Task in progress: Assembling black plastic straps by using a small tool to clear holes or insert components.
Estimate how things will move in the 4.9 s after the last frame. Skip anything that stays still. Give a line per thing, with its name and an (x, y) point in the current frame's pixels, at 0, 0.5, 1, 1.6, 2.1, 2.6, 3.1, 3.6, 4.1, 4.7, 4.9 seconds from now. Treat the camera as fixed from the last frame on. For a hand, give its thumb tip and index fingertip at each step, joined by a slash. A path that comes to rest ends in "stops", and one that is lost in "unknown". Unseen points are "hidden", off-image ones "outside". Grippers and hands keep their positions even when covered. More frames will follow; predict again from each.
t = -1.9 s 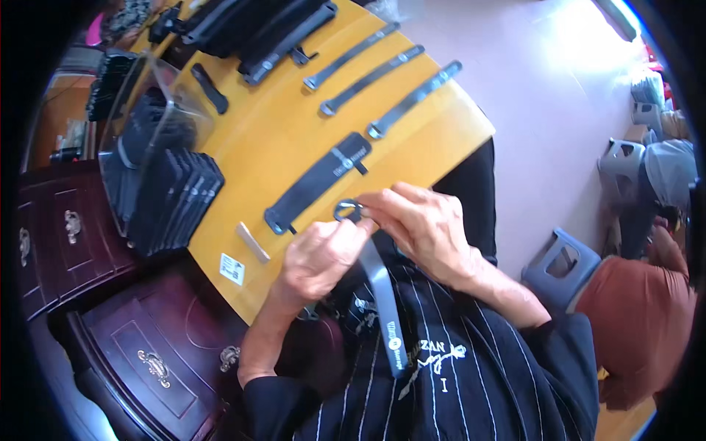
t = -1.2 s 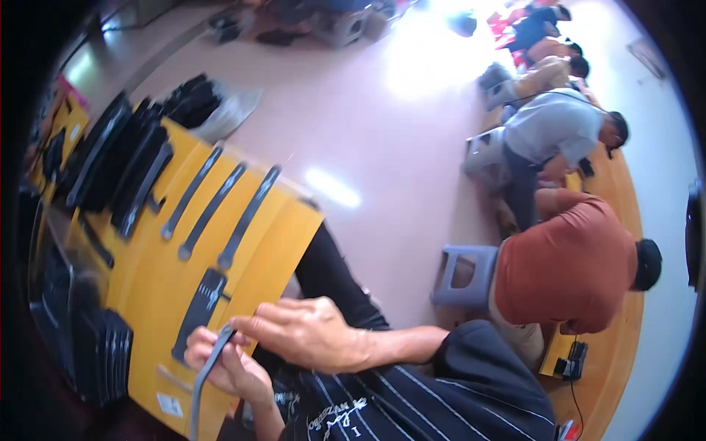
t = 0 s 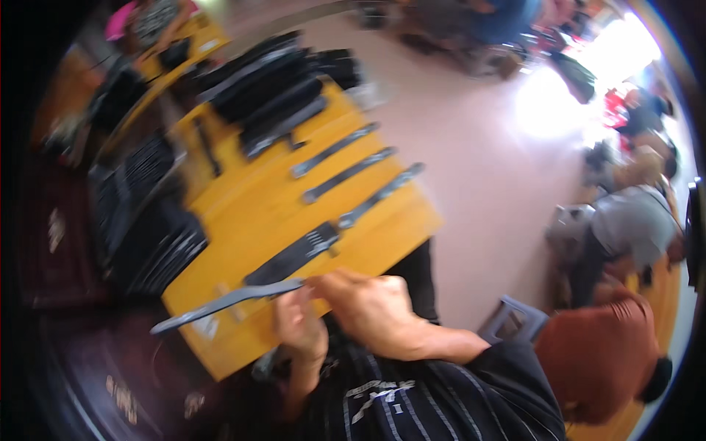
small purple-handled screwdriver: hidden (320, 313) (312, 307) (281, 315) (316, 316) (358, 315) (366, 276) (371, 250) (375, 231) (382, 213) (374, 204)
black strap with logo: (229, 300) (232, 324) (237, 315) (241, 331) (312, 335) (320, 335) (414, 333) (420, 338) (381, 326) (391, 344) (389, 339)
black strap with logo: hidden hidden hidden (294, 326) (292, 331) (340, 327) (446, 222) (486, 206) (402, 210) (389, 226) (390, 222)
left hand: (303, 293)/(300, 291) (305, 314)/(310, 314) (307, 310)/(310, 311) (290, 337)/(304, 346) (323, 354)/(328, 366) (336, 353)/(329, 368) (406, 366)/(393, 380) (398, 382)/(382, 377) (379, 362)/(364, 366) (357, 351)/(362, 343) (360, 352)/(363, 345)
right hand: (328, 302)/(315, 285) (322, 309)/(314, 297) (325, 308)/(317, 300) (301, 315)/(291, 306) (299, 282)/(290, 272) (358, 379)/(318, 293) (450, 201)/(446, 204) (497, 209)/(501, 212) (377, 243)/(385, 231) (381, 221)/(381, 209) (374, 208)/(370, 196)

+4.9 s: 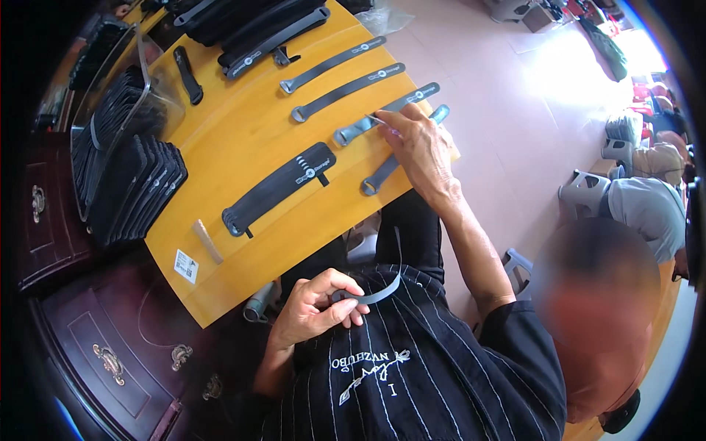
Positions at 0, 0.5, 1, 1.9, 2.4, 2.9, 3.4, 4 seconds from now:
small purple-handled screwdriver: (385, 126) (369, 232) (387, 195) (373, 157) (372, 150) (371, 145) stops
black strap with logo: (388, 290) (340, 278) (306, 238) (292, 206) (286, 205) (285, 202) stops
left hand: (352, 302)/(357, 293) (317, 282)/(323, 271) (249, 267)/(251, 253) (240, 247)/(241, 235) (242, 240)/(236, 238) (240, 235)/(236, 235) stops
right hand: (385, 130)/(381, 116) (345, 263)/(334, 232) (367, 208)/(370, 205) (355, 174)/(364, 165) (352, 171)/(360, 165) (351, 168)/(360, 161) (348, 163)/(360, 160) (350, 161)/(360, 157)

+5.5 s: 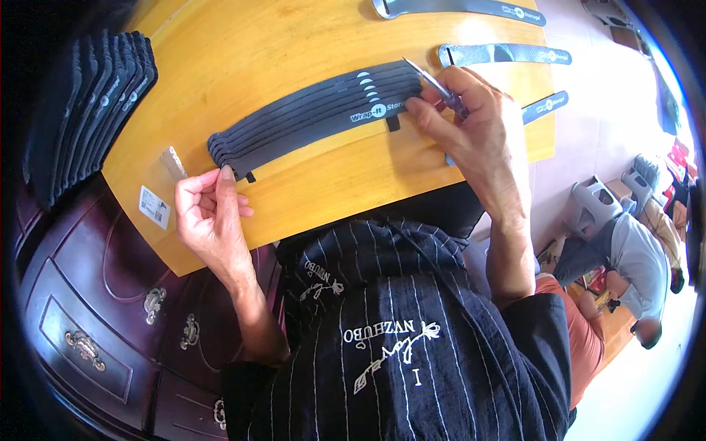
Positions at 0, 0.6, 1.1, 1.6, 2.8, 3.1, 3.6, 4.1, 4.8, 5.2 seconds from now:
small purple-handled screwdriver: (438, 88) (459, 75) (356, 100) (487, 145) (492, 123) (486, 109) (483, 105) (486, 103) (465, 104) (451, 98)
black strap with logo: (524, 115) (524, 115) (524, 115) (509, 138) (322, 154) (313, 147) (313, 141) (317, 140) (326, 134) (318, 135)
left hand: (228, 170)/(219, 177) (235, 162)/(227, 164) (239, 148)/(249, 150) (373, 191)/(372, 172) (240, 183)/(232, 171) (238, 177)/(227, 177) (238, 174)/(226, 177) (240, 174)/(228, 175) (239, 174)/(226, 176) (233, 178)/(219, 181)
right hand: (418, 105)/(435, 101) (424, 94)/(440, 92) (343, 111)/(368, 99) (473, 147)/(475, 133) (445, 142)/(454, 136) (444, 118)/(447, 117) (440, 116)/(446, 113) (442, 110)/(445, 110) (424, 111)/(437, 113) (413, 104)/(430, 104)

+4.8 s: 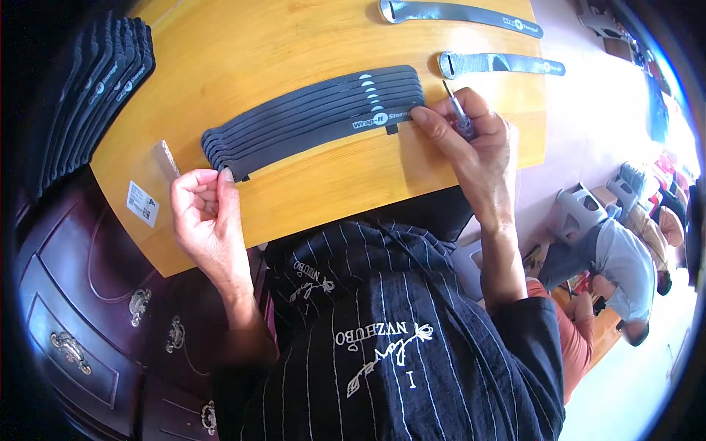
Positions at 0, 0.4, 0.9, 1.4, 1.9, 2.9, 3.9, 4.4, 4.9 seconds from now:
small purple-handled screwdriver: (458, 110) (445, 104) (464, 95) (393, 92) (494, 114) (476, 157) (481, 120) (472, 121) (465, 116)
black strap with logo: (320, 136) (311, 137) (311, 131) (305, 138) (312, 135) (312, 135) (312, 135) (312, 135) hidden
black strap with logo: (503, 63) (503, 63) (503, 63) (503, 63) (495, 124) (346, 176) (317, 149) (314, 150) (316, 144)
left hand: (229, 174)/(216, 176) (222, 178)/(208, 180) (215, 176)/(213, 179) (222, 163)/(232, 155) (330, 179)/(335, 168) (259, 208)/(258, 188) (235, 183)/(223, 182) (228, 186)/(216, 186) (227, 182)/(214, 183)
right hand: (418, 116)/(430, 119) (408, 109)/(423, 110) (418, 104)/(433, 106) (376, 112)/(399, 107) (475, 112)/(488, 105) (443, 162)/(452, 158) (436, 132)/(449, 130) (422, 129)/(433, 128) (420, 124)/(431, 121)

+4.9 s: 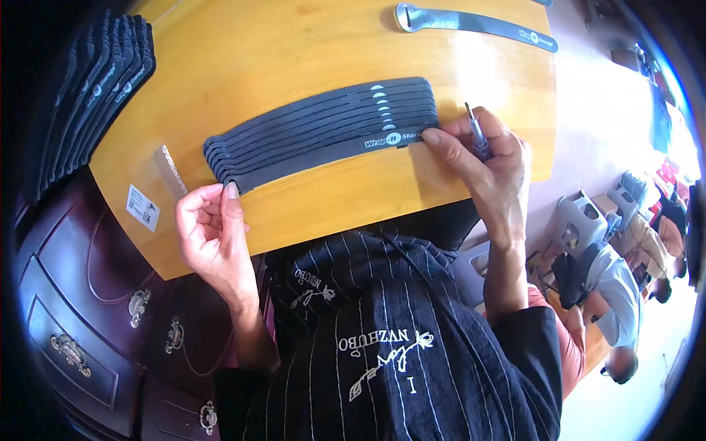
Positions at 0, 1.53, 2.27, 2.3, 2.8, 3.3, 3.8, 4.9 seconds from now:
small purple-handled screwdriver: (478, 132) (376, 135) (474, 25) (471, 25) (462, 203) (446, 227) (467, 186) (484, 139)
black strap with logo: (480, 23) (480, 23) (479, 26) (477, 27) (457, 200) (368, 246) (343, 204) (326, 160)
left hand: (232, 189)/(218, 189) (261, 174)/(260, 169) (302, 184)/(299, 176) (311, 189)/(308, 180) (387, 207)/(384, 178) (291, 261)/(305, 244) (261, 226)/(259, 208) (239, 193)/(224, 192)
right hand: (431, 139)/(443, 135) (353, 150)/(380, 150) (461, 34)/(472, 19) (459, 35)/(471, 19) (441, 208)/(455, 192) (424, 243)/(433, 223) (432, 200)/(441, 188) (442, 148)/(452, 148)

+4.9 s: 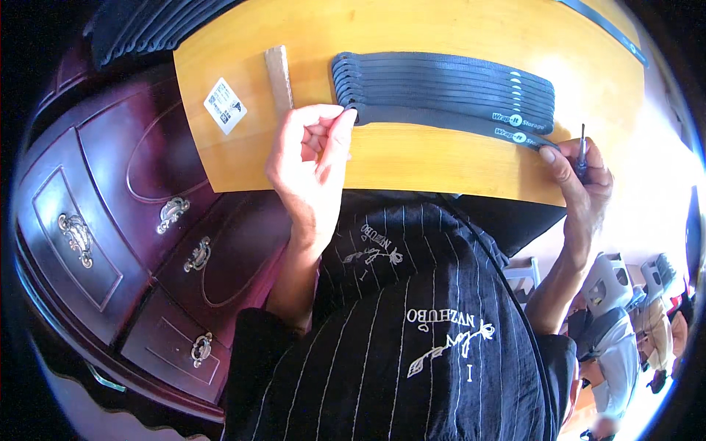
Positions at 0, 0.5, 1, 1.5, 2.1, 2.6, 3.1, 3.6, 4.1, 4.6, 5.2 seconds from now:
small purple-handled screwdriver: (581, 155) (589, 159) (579, 153) (576, 148) (559, 143) (580, 129) (503, 102) (588, 21) (507, 192) (549, 189) (576, 168)
black strap with logo: (607, 26) (607, 26) (607, 26) (607, 26) (607, 26) (607, 26) (607, 26) (599, 29) (493, 187) (445, 162) (455, 138)
left hand: (351, 118)/(337, 111) (351, 115)/(337, 113) (342, 114)/(330, 112) (344, 115)/(329, 112) (338, 121)/(327, 124) (340, 113)/(332, 115) (368, 106)/(369, 105) (366, 103)/(369, 103) (439, 184)/(445, 168) (353, 145)/(363, 134) (354, 135)/(347, 124)
right hand: (547, 150)/(552, 154) (547, 146)/(555, 151) (538, 141)/(546, 146) (536, 136)/(542, 139) (534, 140)/(551, 146) (546, 127)/(554, 130) (489, 104)/(496, 123) (576, 24)/(583, 13) (488, 190)/(505, 177) (520, 189)/(521, 182) (543, 166)/(545, 163)

